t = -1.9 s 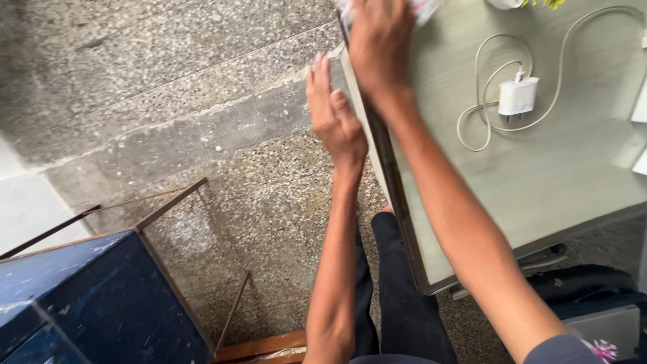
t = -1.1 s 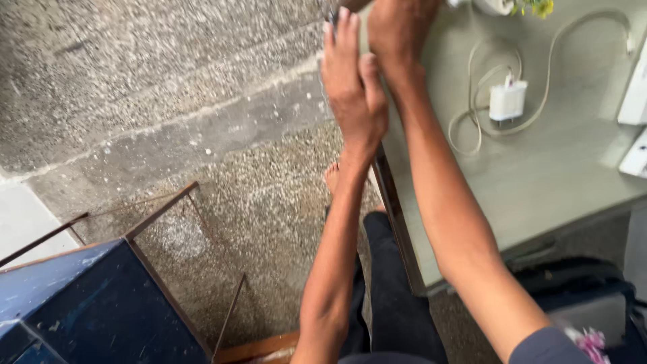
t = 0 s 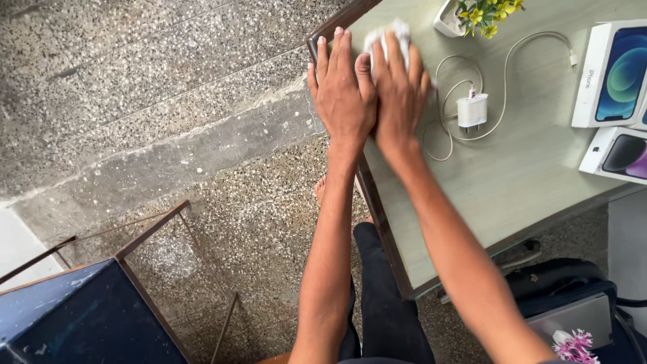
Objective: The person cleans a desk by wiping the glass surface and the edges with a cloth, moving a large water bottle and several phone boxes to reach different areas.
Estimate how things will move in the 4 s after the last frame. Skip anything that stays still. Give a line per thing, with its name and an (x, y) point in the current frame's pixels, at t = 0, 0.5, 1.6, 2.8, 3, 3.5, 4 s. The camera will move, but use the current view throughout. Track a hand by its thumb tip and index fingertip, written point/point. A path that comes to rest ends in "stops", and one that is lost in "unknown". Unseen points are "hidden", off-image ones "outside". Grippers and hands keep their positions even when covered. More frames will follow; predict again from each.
white cloth: (392, 42) (418, 19) outside outside outside outside outside
left hand: (363, 56)/(346, 30) (347, 58)/(324, 29) (365, 10)/outside (389, 4)/outside (394, 3)/outside (395, 6)/outside (389, 8)/outside
right hand: (375, 70)/(378, 39) (353, 4)/(360, 19) outside outside outside outside outside

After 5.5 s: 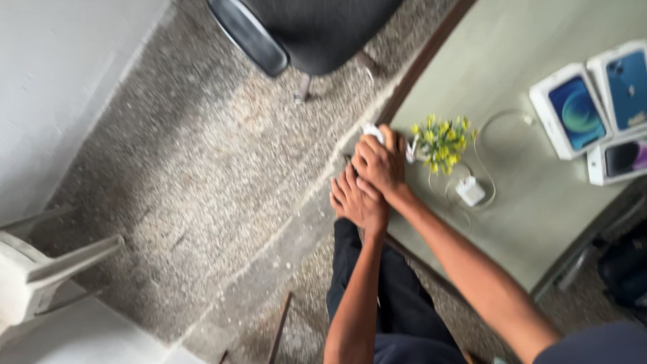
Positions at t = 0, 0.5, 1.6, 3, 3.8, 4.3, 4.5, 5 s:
white cloth: (374, 133) (399, 177) (477, 245) (472, 178) (435, 218) (468, 239) (457, 236) (459, 236)
yellow flower plant in white pot: (435, 144) (435, 144) outside (634, 225) stops
white charger with cable: (470, 191) (470, 191) (513, 219) (527, 207) stops
left hand: (361, 179)/(349, 165) (370, 188)/(357, 169) (617, 265)/(640, 242) (419, 180)/(435, 161) (411, 177)/(429, 155) (419, 173)/(437, 153) (431, 185)/(444, 164) (445, 195)/(453, 174)
right hand: (357, 152)/(363, 149) (389, 201)/(384, 179) (474, 261)/(478, 240) (460, 196)/(478, 174) (431, 228)/(440, 207) (482, 237)/(473, 231) (470, 231)/(471, 219) (473, 229)/(471, 220)

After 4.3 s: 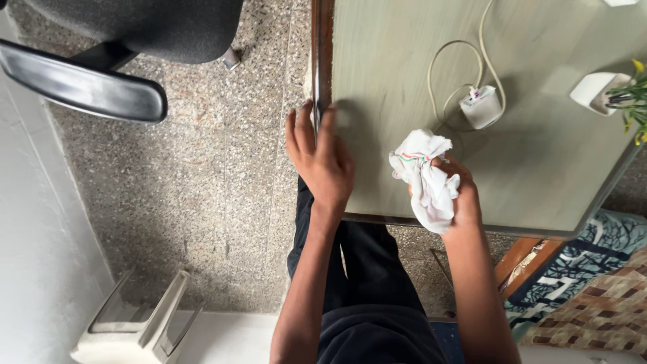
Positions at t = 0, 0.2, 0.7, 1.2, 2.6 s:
white cloth: (427, 177) (420, 172) (421, 172) (382, 118) (476, 127)
white charger with cable: (481, 107) (481, 107) (481, 107) (481, 107) (491, 55)
left hand: (331, 139)/(334, 108) (355, 141)/(356, 111) (376, 143)/(371, 116) (312, 106)/(313, 81) (321, 108)/(336, 73)
right hand: (441, 167)/(428, 165) (431, 160)/(428, 145) (432, 158)/(428, 147) (379, 127)/(380, 100) (473, 131)/(484, 118)

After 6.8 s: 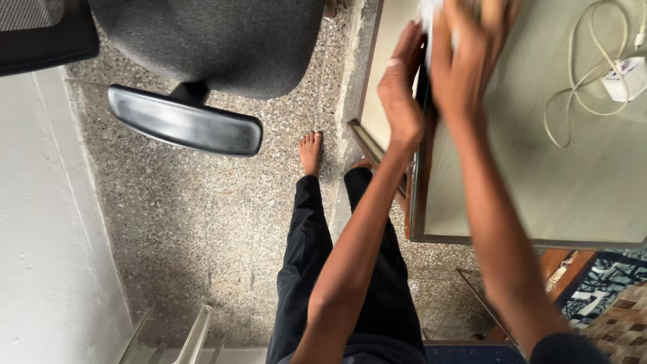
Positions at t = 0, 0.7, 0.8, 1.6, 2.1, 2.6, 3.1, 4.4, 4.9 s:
white cloth: (429, 25) (453, 206) (462, 200) (462, 217) (581, 210) (566, 220) (537, 189) outside (584, 218)
left hand: (395, 56)/(414, 27) (418, 117)/(450, 96) (418, 133)/(446, 114) (434, 148)/(438, 128) (526, 176)/(519, 144) (515, 168)/(494, 141) (468, 156)/(459, 140) outside unknown
right hand: (439, 14)/outside (438, 200)/(445, 195) (450, 190)/(456, 183) (447, 222)/(447, 217) (579, 194)/(588, 191) (553, 210)/(559, 204) (524, 186)/(538, 180) outside (592, 202)/(601, 194)

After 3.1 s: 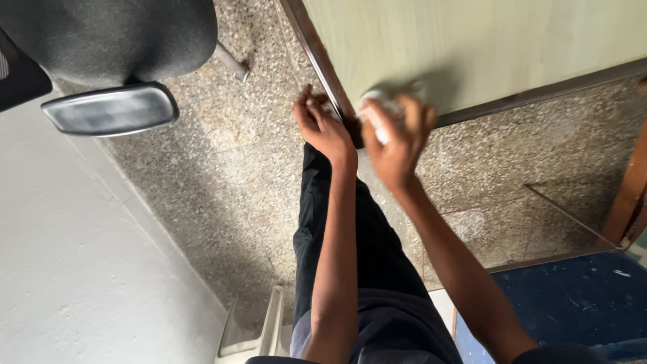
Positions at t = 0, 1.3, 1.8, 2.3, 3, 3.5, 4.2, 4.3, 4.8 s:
white cloth: (376, 114) (565, 23) (463, 135) (456, 120) (443, 127) (498, 67) (493, 68) (490, 70) (453, 102)
left hand: (308, 101)/(301, 88) outside/(489, 3) unknown
right hand: (367, 116)/(368, 105) outside (470, 116)/(477, 104) (460, 106)/(466, 100) (431, 117)/(440, 110) (497, 58)/(507, 48) (491, 55)/(499, 48) (491, 58)/(499, 50) (452, 90)/(459, 82)

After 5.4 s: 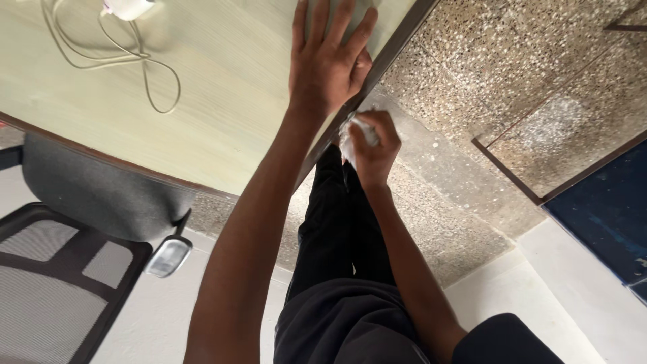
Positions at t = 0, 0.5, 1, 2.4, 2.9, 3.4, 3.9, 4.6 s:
white cloth: (354, 133) (429, 56) (393, 128) (470, 62) (502, 60) (506, 80) (535, 94) outside
left hand: (355, 46)/(369, 10) (361, 64)/(373, 31) (349, 106)/(362, 79) (349, 108)/(360, 83) (356, 117)/(366, 96) (447, 86)/(457, 53) (464, 89)/(475, 38) outside
right hand: (352, 125)/(357, 118) (433, 37)/(438, 27) (385, 114)/(392, 108) (480, 54)/(481, 29) (506, 49)/(521, 34) (464, 95)/(462, 82) (528, 111)/(524, 89) outside

